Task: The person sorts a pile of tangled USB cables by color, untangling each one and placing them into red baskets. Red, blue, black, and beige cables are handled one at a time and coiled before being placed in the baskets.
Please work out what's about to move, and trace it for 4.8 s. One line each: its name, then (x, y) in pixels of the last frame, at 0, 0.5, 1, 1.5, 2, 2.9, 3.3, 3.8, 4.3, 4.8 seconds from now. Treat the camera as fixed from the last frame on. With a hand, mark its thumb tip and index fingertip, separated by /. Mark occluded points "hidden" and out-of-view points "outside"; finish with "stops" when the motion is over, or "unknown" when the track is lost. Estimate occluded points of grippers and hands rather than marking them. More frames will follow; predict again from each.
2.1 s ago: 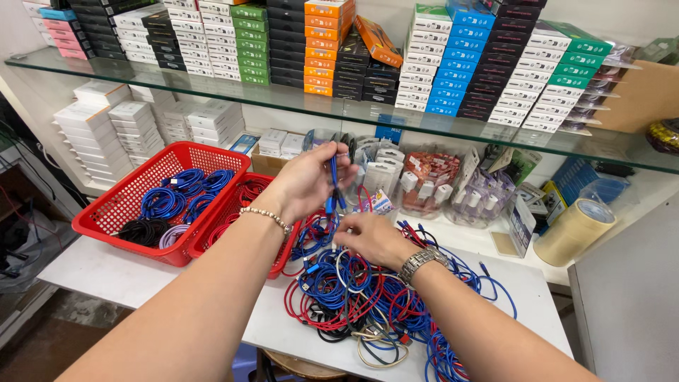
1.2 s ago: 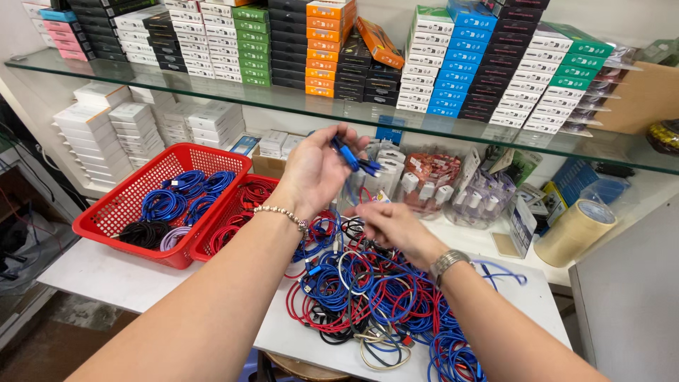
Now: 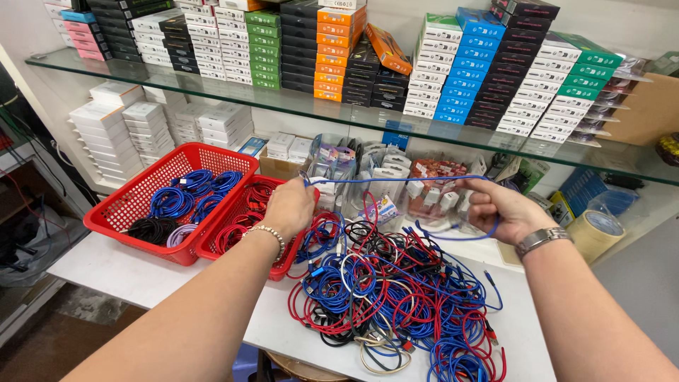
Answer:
blue braided USB cable: (393, 179) (308, 234) (357, 205) (353, 199) (383, 183) (379, 184) (355, 172) (360, 227) (347, 179) (357, 226)
left hand: (311, 188)/(300, 194) (328, 216)/(320, 228) (354, 176)/(342, 193) (358, 194)/(354, 201) (369, 150)/(375, 159) (369, 153)/(374, 160) (362, 169)/(367, 179) (370, 202)/(360, 219) (353, 172)/(357, 182) (367, 199)/(365, 215)
right hand: (473, 184)/(474, 195) (459, 212)/(474, 170) (419, 175)/(410, 188) (364, 235)/(353, 244) (409, 198)/(396, 207) (433, 200)/(425, 202) (370, 243)/(365, 232) (449, 197)/(438, 198) (349, 250)/(342, 256) (380, 212)/(381, 219)

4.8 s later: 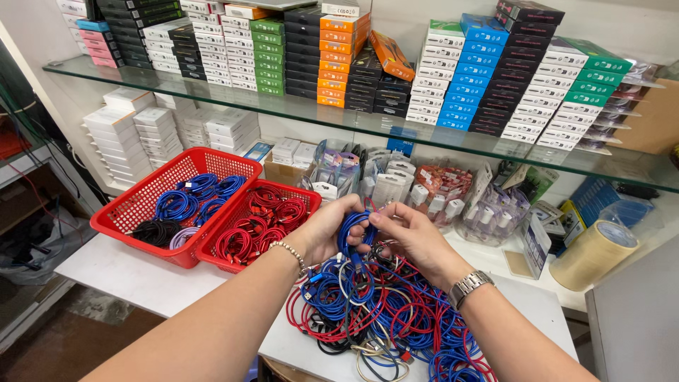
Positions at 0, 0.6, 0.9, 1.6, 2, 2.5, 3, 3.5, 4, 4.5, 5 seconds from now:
blue braided USB cable: (353, 231) (371, 224) (371, 221) (370, 224) (365, 225) (304, 205) (216, 190) (209, 206) (213, 206) stops
left hand: (364, 205)/(362, 221) (361, 228)/(351, 221) (364, 220)/(350, 215) (369, 219)/(369, 231) (355, 224)/(345, 218) (293, 201)/(303, 206) (203, 190)/(206, 190) (201, 204)/(198, 204) (213, 177)/(214, 179) (301, 183)/(305, 184) (360, 227)/(358, 228)
right hand: (376, 217)/(377, 225) (391, 238)/(399, 236) (379, 217)/(388, 215) (388, 246)/(373, 235) (369, 230)/(367, 236) (316, 206)/(319, 195) (229, 189)/(235, 181) (216, 200)/(221, 195) (219, 186)/(225, 180) (308, 190)/(312, 188) (386, 267)/(388, 267)

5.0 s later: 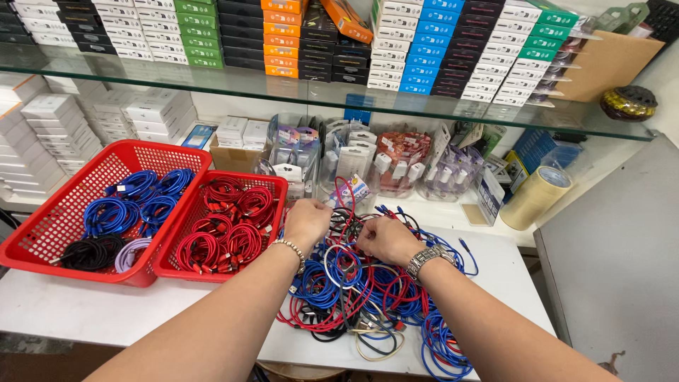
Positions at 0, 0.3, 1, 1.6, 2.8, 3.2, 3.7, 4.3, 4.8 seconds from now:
dark gray USB cable: (355, 231) (363, 232) (442, 154) (435, 176) (421, 171) (410, 153) (425, 221) (464, 200) (450, 220)
beige USB cable: (377, 334) (377, 334) (377, 334) (415, 250) (404, 280) stops
left hand: (328, 210)/(326, 211) (348, 220)/(343, 222) (391, 228)/(393, 243) (411, 206)/(412, 216) (423, 130)/(431, 143) (403, 98)/(415, 107) (414, 224)/(416, 227) (437, 179)/(452, 205) (435, 214)/(427, 209)
right hand: (362, 248)/(363, 246) (374, 254)/(378, 248) (470, 162)/(479, 168) (436, 172)/(429, 192) (456, 224)/(446, 217) (430, 201)/(415, 220) (460, 190)/(446, 188) (479, 186)/(462, 194) (481, 233)/(493, 218)

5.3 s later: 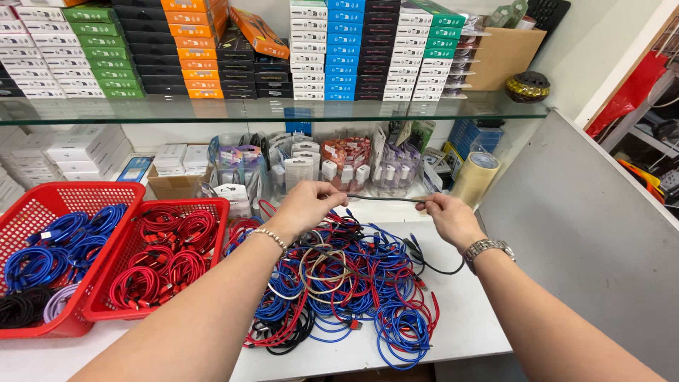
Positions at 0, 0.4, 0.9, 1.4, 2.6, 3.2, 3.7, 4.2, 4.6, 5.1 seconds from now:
dark gray USB cable: (382, 198) (371, 190) (361, 163) (336, 176) (305, 173) (287, 184) (327, 215) (276, 206) (306, 209) (271, 194)
left hand: (345, 195)/(344, 201) (344, 189)/(342, 200) (351, 156)/(358, 172) (330, 167)/(336, 182) (289, 180)/(304, 196) (276, 147)/(292, 152) (328, 194)/(340, 210) (276, 173)/(285, 181) (309, 181)/(318, 197) (273, 144)/(281, 154)
right hand: (425, 203)/(418, 204) (405, 193)/(402, 196) (373, 176)/(366, 178) (351, 180)/(345, 173) (334, 149)/(327, 152) (292, 231)/(289, 244) (351, 177)/(350, 178) (293, 240)/(284, 247) (341, 180)/(333, 180) (303, 235)/(289, 234)

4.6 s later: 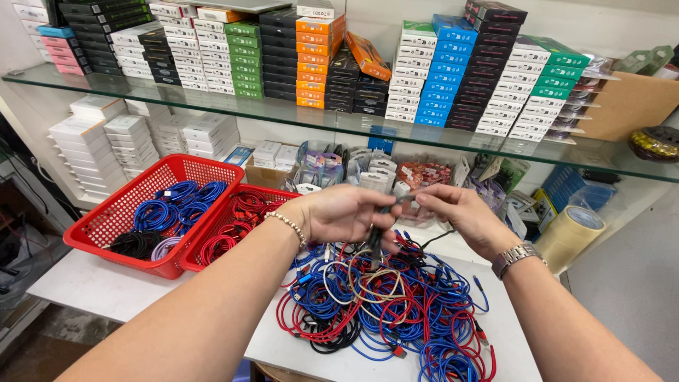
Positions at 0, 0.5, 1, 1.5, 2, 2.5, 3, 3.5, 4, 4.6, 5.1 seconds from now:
dark gray USB cable: (382, 221) (352, 200) (395, 196) (353, 178) (370, 221) (381, 214) (388, 215) (375, 203) (378, 204) (377, 187) (374, 194)
left hand: (392, 195)/(398, 212) (364, 155)/(368, 165) (393, 166)/(400, 184) (361, 176)/(354, 184) (379, 195)/(375, 209) (379, 206)/(375, 217) (388, 209)/(384, 220) (375, 201)/(377, 205) (366, 198)/(358, 190) (364, 176)/(375, 186) (372, 180)/(353, 182)
right hand: (421, 200)/(411, 199) (374, 245)/(360, 240) (433, 193)/(422, 197) (355, 232)/(350, 245) (387, 204)/(377, 210) (403, 220)/(407, 214) (401, 209)/(408, 198) (400, 191)/(385, 196) (388, 199)/(385, 217) (414, 203)/(407, 207) (404, 199)/(400, 197)

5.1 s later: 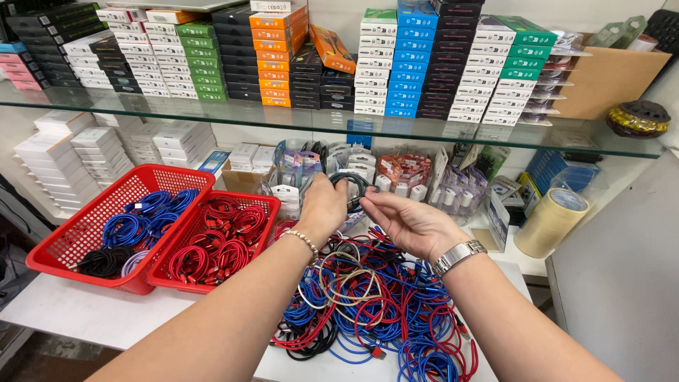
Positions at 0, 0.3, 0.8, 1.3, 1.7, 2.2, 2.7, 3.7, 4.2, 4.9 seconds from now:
dark gray USB cable: (348, 192) (361, 195) (328, 177) (354, 194) (346, 201) (284, 210) (147, 229) (144, 250) (143, 261) (143, 261)
beige USB cable: (355, 290) (355, 290) (355, 290) (355, 290) (355, 290) (355, 290) (355, 290) (355, 290) (355, 290) (365, 260)
left hand: (346, 177)/(328, 181) (365, 187)/(366, 196) (327, 184)/(342, 185) (349, 183)/(349, 192) (334, 188)/(339, 198) (272, 205)/(274, 207) (133, 236)/(132, 232) (147, 230)/(149, 229) (254, 211)/(255, 207) (334, 226)/(334, 232)
right hand: (377, 195)/(374, 193) (367, 198)/(373, 192) (365, 208)/(350, 201) (369, 202)/(356, 200) (364, 198)/(355, 185) (298, 204)/(291, 197) (165, 220)/(164, 214) (150, 229)/(153, 227) (261, 209)/(263, 214) (377, 240)/(377, 246)

